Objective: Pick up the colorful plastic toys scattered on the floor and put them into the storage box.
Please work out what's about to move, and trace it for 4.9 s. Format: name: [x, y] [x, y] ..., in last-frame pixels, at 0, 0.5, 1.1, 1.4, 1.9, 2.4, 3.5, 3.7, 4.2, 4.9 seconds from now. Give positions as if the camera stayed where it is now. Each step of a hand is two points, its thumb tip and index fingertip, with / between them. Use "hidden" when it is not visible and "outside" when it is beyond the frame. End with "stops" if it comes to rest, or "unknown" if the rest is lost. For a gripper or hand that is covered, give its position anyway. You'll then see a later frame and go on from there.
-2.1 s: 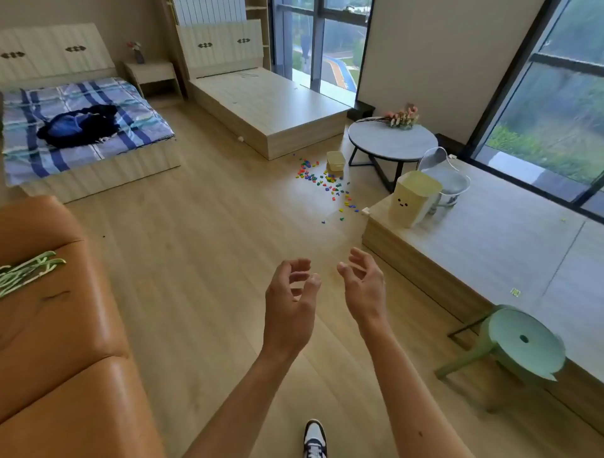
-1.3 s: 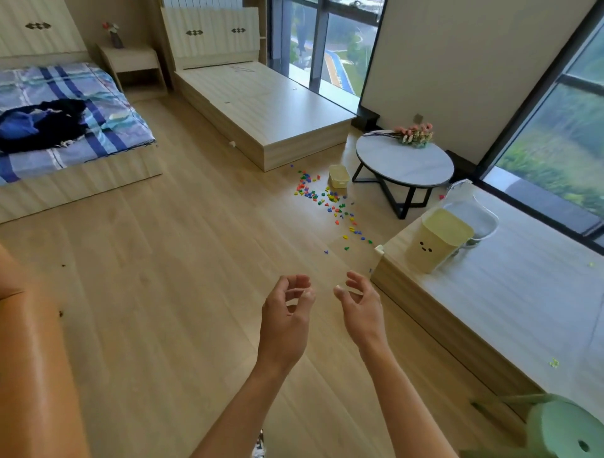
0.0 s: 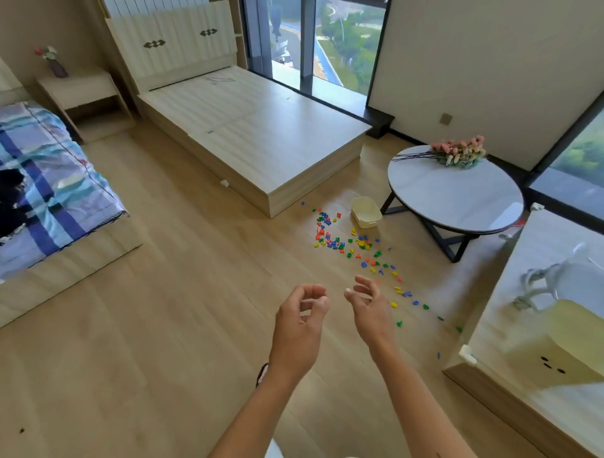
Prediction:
left hand: [325, 298]/[329, 292] [325, 186]/[330, 189] [354, 133]/[357, 137] [354, 136]/[357, 136] [347, 154]/[348, 156] [336, 206]/[337, 207] [323, 212]/[326, 209] [323, 211]/[326, 210] [322, 216]/[325, 214] [320, 217]/[322, 214]
right hand: [347, 287]/[354, 275] [353, 211]/[361, 208] [364, 160]/[368, 162] [363, 155]/[366, 158] [354, 170]/[357, 172] [343, 210]/[346, 208] [339, 213]/[339, 212] [333, 212]/[332, 209] [324, 217]/[325, 214] [325, 218]/[325, 215]

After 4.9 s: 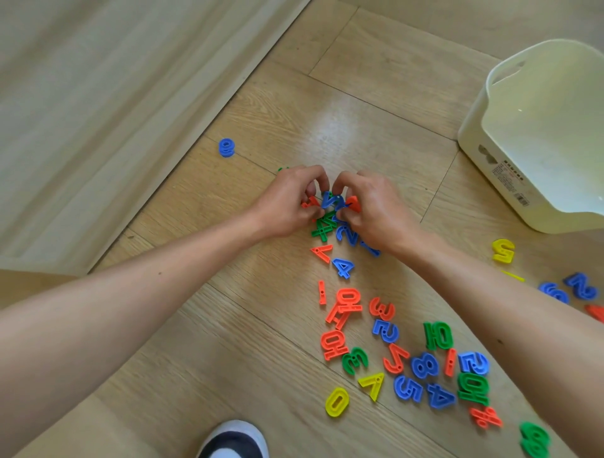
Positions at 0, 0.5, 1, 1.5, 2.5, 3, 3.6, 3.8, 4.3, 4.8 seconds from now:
handful of red, blue and green plastic numbers: [330, 202] [324, 184] hidden hidden [344, 220] [341, 218] [345, 224] [342, 228] [343, 221] [391, 184]
left hand: [318, 211]/[323, 193] [319, 184]/[327, 169] [224, 113]/[223, 135] [241, 137]/[223, 140] [343, 202]/[334, 185] [332, 243]/[321, 180] [343, 241]/[335, 203] [337, 230]/[331, 206] [328, 226]/[324, 217] [375, 193]/[366, 186]
right hand: [341, 210]/[337, 192] [323, 190]/[326, 176] [306, 157]/[301, 160] [286, 166]/[293, 164] [346, 240]/[365, 202] [331, 236]/[354, 197] [341, 232]/[352, 204] [337, 241]/[350, 208] [345, 225]/[354, 210] [392, 189]/[400, 175]

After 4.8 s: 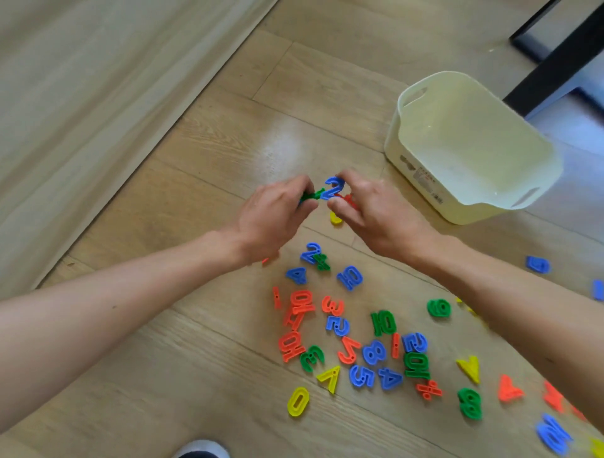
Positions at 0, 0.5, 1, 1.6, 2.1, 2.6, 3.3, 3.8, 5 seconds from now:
handful of red, blue and green plastic numbers: [330, 192] [505, 144] [452, 172] stops
handful of red, yellow, blue and green plastic numbers: hidden [305, 270] [305, 270] [305, 270] [305, 270] [306, 273] [309, 276] [313, 278] [490, 144]
left hand: [315, 199]/[307, 195] [476, 110]/[475, 124] [471, 101]/[469, 118] [302, 216]/[305, 206] [267, 257]/[272, 249] [302, 300]/[302, 286] [307, 301]/[302, 259] [302, 293]/[303, 272] [490, 141]/[482, 140]
right hand: [328, 195]/[335, 183] [511, 131]/[505, 149] [527, 145]/[509, 144] [361, 233]/[345, 216] [338, 228]/[333, 217] [316, 262]/[305, 238] [310, 290]/[309, 265] [313, 292]/[317, 268] [477, 162]/[487, 151]

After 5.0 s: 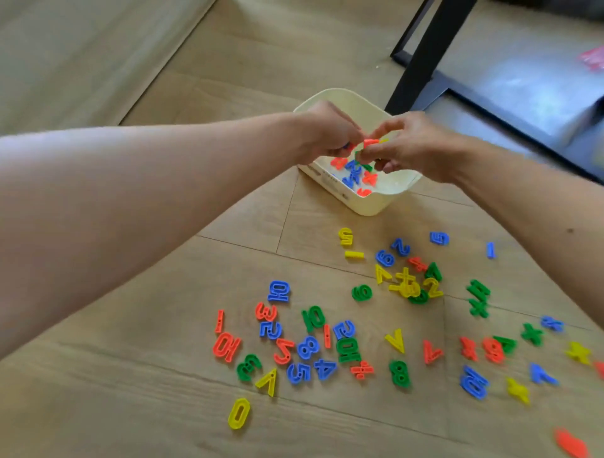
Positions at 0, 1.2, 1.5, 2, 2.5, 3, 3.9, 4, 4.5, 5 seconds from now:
handful of red, yellow, blue and green plastic numbers: [368, 144] [369, 172] [369, 172] [369, 172] [369, 172] [369, 172] [369, 172] [369, 172] [369, 172] hidden
handful of blue, green and red plastic numbers: [282, 330] [283, 335] [289, 343] [300, 340] [296, 342] [301, 324] [292, 264] [307, 235] [384, 138] [367, 170]
left hand: [361, 141]/[358, 141] [275, 373]/[276, 312] [286, 395]/[277, 312] [288, 370]/[277, 336] [288, 355]/[271, 338] [276, 328]/[254, 327] [250, 284]/[243, 290] [269, 244]/[264, 257] [366, 101]/[368, 115] [344, 81]/[354, 118]
right hand: [354, 160]/[363, 149] [300, 382]/[282, 314] [303, 367]/[297, 326] [305, 353]/[297, 332] [290, 359]/[289, 337] [300, 334]/[291, 323] [288, 276]/[287, 266] [301, 248]/[302, 237] [383, 137]/[397, 135] [395, 142]/[401, 138]

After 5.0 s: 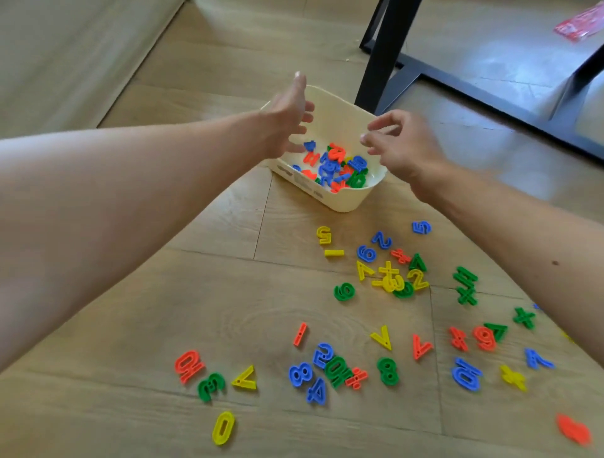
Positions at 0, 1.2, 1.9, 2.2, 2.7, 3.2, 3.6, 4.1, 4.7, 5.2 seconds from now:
handful of yellow, green, red and blue plastic numbers: [217, 389] [248, 390] [299, 382] [299, 375] [296, 369] [295, 364] [296, 362] [291, 357] [319, 231] [343, 142]
left hand: [301, 75]/[319, 112] [237, 407]/[236, 374] [295, 425]/[286, 338] [294, 409]/[285, 343] [291, 394]/[282, 346] [288, 389]/[279, 355] [287, 385]/[280, 362] [277, 371]/[282, 362] [315, 242]/[314, 252] [337, 100]/[336, 111]
right hand: [360, 134]/[367, 129] [280, 376]/[267, 359] [309, 410]/[290, 333] [304, 396]/[291, 342] [306, 388]/[290, 346] [298, 384]/[283, 339] [294, 380]/[287, 362] [294, 377]/[290, 366] [323, 250]/[324, 252] [369, 130]/[361, 133]

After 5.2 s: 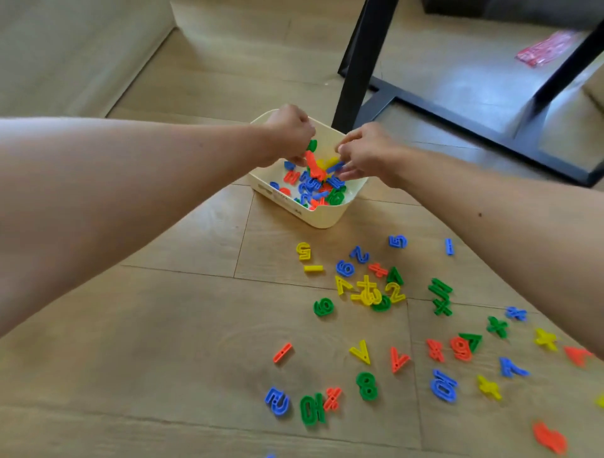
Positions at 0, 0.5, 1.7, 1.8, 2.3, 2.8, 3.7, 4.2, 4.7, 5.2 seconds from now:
handful of yellow, green, red and blue plastic numbers: [319, 162] [302, 186] stops
handful of green, blue and red plastic numbers: [302, 401] [302, 401] [303, 401] [303, 394] [307, 370] [287, 382] [269, 376] [286, 389] [296, 397] [299, 374]
blue plastic eight: outside outside outside outside outside outside [301, 399] [287, 377] [296, 384] [298, 362]
green plastic eight and yellow symbol: [364, 372] [364, 372] [364, 372] [364, 372] [364, 372] [364, 372] [364, 372] [364, 372] [361, 373] [298, 382]
left hand: [310, 124]/[311, 135] [314, 269]/[313, 255] [281, 404]/[298, 365] [287, 396]/[296, 346] [295, 372]/[297, 365] [285, 324]/[318, 353] [274, 333]/[285, 360] [296, 351]/[302, 379] [301, 354]/[316, 387] [309, 339]/[316, 365]
right hand: [342, 152]/[335, 154] [341, 255]/[331, 236] [327, 414]/[317, 396] [327, 410]/[314, 387] [326, 381]/[316, 356] [283, 393]/[275, 356] [303, 409]/[300, 396] [355, 386]/[350, 331] [355, 378]/[349, 370] [347, 320]/[346, 287]

